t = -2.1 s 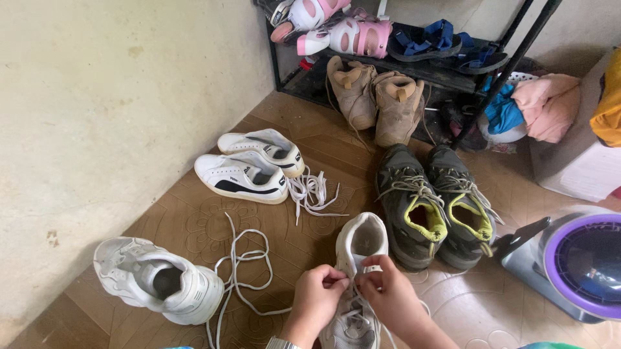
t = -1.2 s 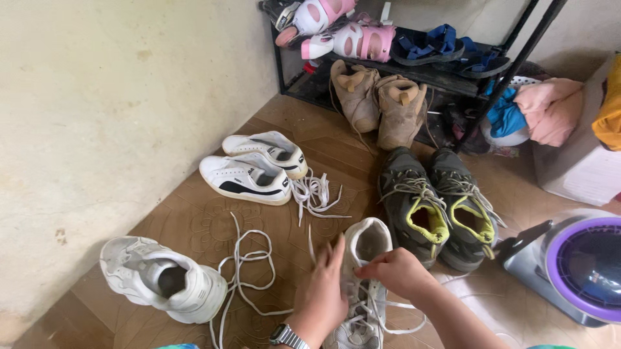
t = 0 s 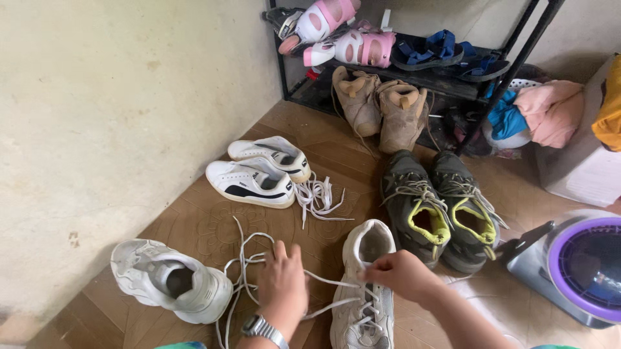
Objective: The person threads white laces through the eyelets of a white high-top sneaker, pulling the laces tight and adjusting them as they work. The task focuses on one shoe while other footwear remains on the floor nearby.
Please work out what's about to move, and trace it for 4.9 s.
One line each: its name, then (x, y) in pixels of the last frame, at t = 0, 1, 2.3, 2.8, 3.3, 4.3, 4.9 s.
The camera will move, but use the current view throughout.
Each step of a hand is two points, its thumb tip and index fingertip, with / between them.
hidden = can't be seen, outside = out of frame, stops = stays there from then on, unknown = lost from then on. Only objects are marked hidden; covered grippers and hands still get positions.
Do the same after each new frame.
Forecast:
white high-top sneaker: (366, 289) (358, 292) (352, 292) (352, 287) (367, 288) (366, 299) (366, 299)
white shoelace: (351, 301) (351, 299) (344, 298) (344, 300) (369, 301) (378, 306) (376, 312)
left hand: (300, 275)/(293, 266) (332, 269)/(314, 264) (346, 274)/(343, 279) (345, 281)/(341, 281) (360, 284)/(360, 284) (372, 287)/(373, 289) (368, 287)/(369, 287)
right hand: (366, 276)/(374, 280) (433, 271)/(442, 277) (356, 277)/(381, 292) (354, 280)/(383, 284) (376, 278)/(384, 272) (381, 288)/(379, 291) (376, 305)/(374, 298)

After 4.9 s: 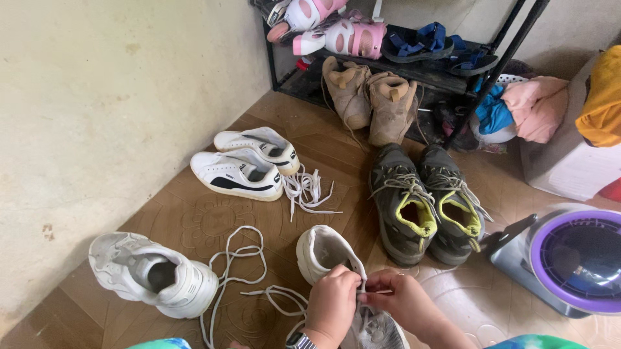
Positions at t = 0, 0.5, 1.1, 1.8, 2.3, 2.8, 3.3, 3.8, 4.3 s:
white shoelace: (365, 306) (365, 304) (363, 289) (354, 292) (354, 297) (364, 291) (345, 306) stops
left hand: (357, 282)/(358, 282) (358, 278)/(363, 253) (367, 301)/(360, 259) (366, 311)/(348, 244) (360, 305)/(347, 257) (359, 305)/(345, 254) (348, 271)/(341, 269) (358, 272)/(351, 271) (336, 297)/(343, 267)
right hand: (364, 300)/(362, 292) (368, 290)/(362, 285) (401, 274)/(396, 267) (390, 274)/(390, 271) (367, 292)/(377, 260) (388, 268)/(388, 271) (331, 340)/(381, 284) (329, 341)/(380, 311) (368, 293)/(346, 238)

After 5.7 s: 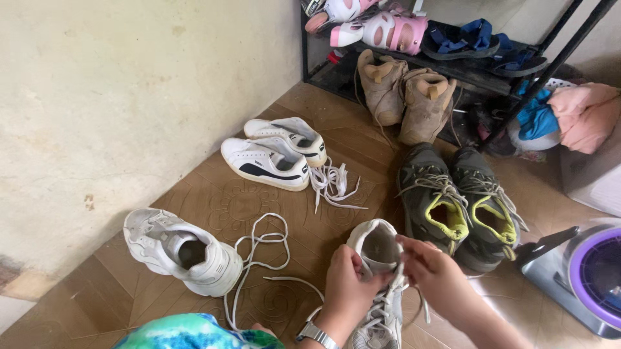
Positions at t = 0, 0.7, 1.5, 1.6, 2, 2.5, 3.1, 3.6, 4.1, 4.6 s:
white high-top sneaker: (376, 289) (369, 290) (368, 292) (370, 293) (372, 302) (373, 303) (371, 302) (369, 294) stops
white shoelace: (385, 304) (374, 306) (371, 308) (372, 309) (375, 306) (374, 307) (369, 309) (372, 303) (363, 288) (361, 293)
left hand: (384, 272)/(358, 266) (357, 276)/(356, 271) (359, 277)/(357, 272) (360, 277)/(358, 273) (366, 279)/(363, 273) (365, 274)/(367, 271) (356, 266)/(363, 269) (362, 267)/(363, 271) (290, 228)/(296, 229) (341, 236)/(315, 210)
right hand: (403, 256)/(396, 244) (374, 284)/(371, 278) (372, 280)/(372, 275) (373, 278)/(372, 274) (374, 278)/(368, 272) (379, 275)/(377, 265) (386, 290)/(371, 244) (364, 261)/(376, 260) (371, 260)/(377, 258) (370, 259)/(378, 259)

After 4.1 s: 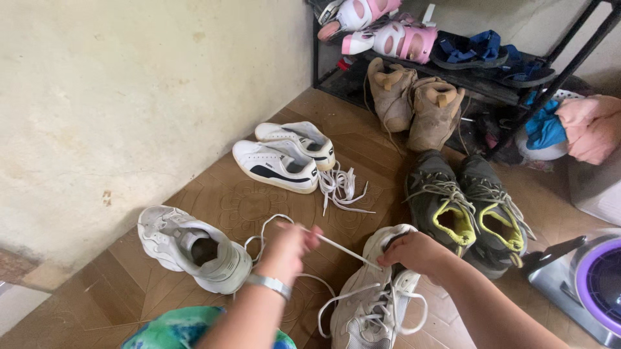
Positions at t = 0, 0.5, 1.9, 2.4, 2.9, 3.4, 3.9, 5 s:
white high-top sneaker: (376, 292) (377, 292) (396, 296) (394, 293) (394, 304) (386, 304) (386, 304) (386, 293)
white shoelace: (374, 290) (372, 295) (395, 314) (389, 309) (383, 315) (389, 300) (392, 285) (396, 295)
left hand: (302, 229)/(307, 230) (353, 238)/(327, 212) (378, 314)/(399, 288) (373, 290)/(387, 248) (381, 298)/(370, 282) (363, 257)/(335, 247) (384, 244)/(379, 246) (403, 273)/(402, 274)
right hand: (382, 263)/(386, 261) (380, 262)/(388, 262) (422, 324)/(409, 293) (417, 309)/(408, 273) (382, 331)/(375, 293) (469, 284)/(470, 286) (454, 267)/(438, 257) (402, 286)/(418, 295)

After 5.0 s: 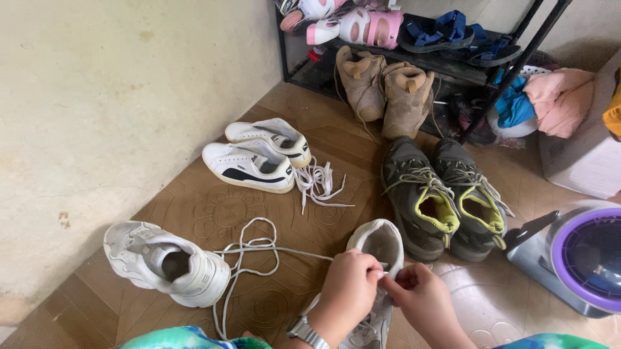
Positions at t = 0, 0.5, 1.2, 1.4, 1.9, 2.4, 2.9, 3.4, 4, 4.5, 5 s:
white high-top sneaker: (367, 289) (373, 291) (372, 291) (371, 292) (371, 295) (374, 295) (375, 293) (366, 290) (370, 284) (376, 284) (374, 273)
white shoelace: (376, 290) (386, 296) (391, 294) (386, 297) (379, 300) (401, 288) (390, 302) (375, 299) (377, 294) (377, 294) (383, 283)
left hand: (380, 267)/(380, 269) (387, 284)/(391, 286) (391, 286)/(391, 288) (397, 272)/(400, 272) (406, 278)/(417, 256) (400, 299)/(406, 273) (390, 327)/(405, 264) (370, 259)/(379, 236) (384, 313)/(361, 235) (390, 305)/(368, 243) (364, 271)/(375, 235)
right hand: (383, 279)/(400, 286) (400, 295)/(396, 282) (397, 294)/(394, 281) (405, 287)/(392, 281) (409, 282)/(401, 271) (474, 286)/(468, 270) (410, 300)/(418, 268) (452, 277)/(444, 254) (380, 275)/(380, 268) (387, 266)/(386, 267) (394, 249)/(387, 242)

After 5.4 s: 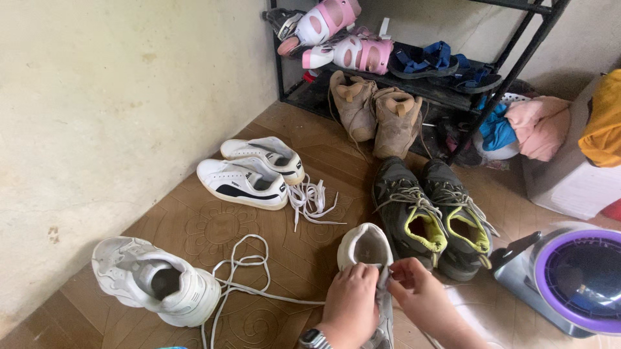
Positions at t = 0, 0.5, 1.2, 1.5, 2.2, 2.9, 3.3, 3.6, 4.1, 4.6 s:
white high-top sneaker: (365, 293) (367, 295) (360, 299) (362, 303) (373, 304) (376, 305) (373, 308) (377, 313) (375, 311) (380, 308)
white shoelace: (380, 294) (377, 292) (360, 301) (373, 306) (377, 319) (383, 311) (380, 310) (384, 326) (380, 312) (390, 326)
left hand: (374, 295)/(375, 271) (361, 276)/(369, 274) (331, 263)/(312, 241) (363, 293)/(368, 294) (365, 303)/(370, 279) (371, 298)/(366, 289) (361, 295)/(362, 290) (373, 303)/(374, 287) (361, 301)/(361, 290) (372, 317)/(382, 295)
right hand: (385, 279)/(392, 272) (397, 281)/(394, 273) (386, 292)/(380, 287) (390, 292)/(385, 275) (381, 304)/(379, 280) (408, 303)/(411, 277) (426, 298)/(411, 288) (417, 298)/(413, 266) (473, 299)/(458, 277) (407, 313)/(396, 286)

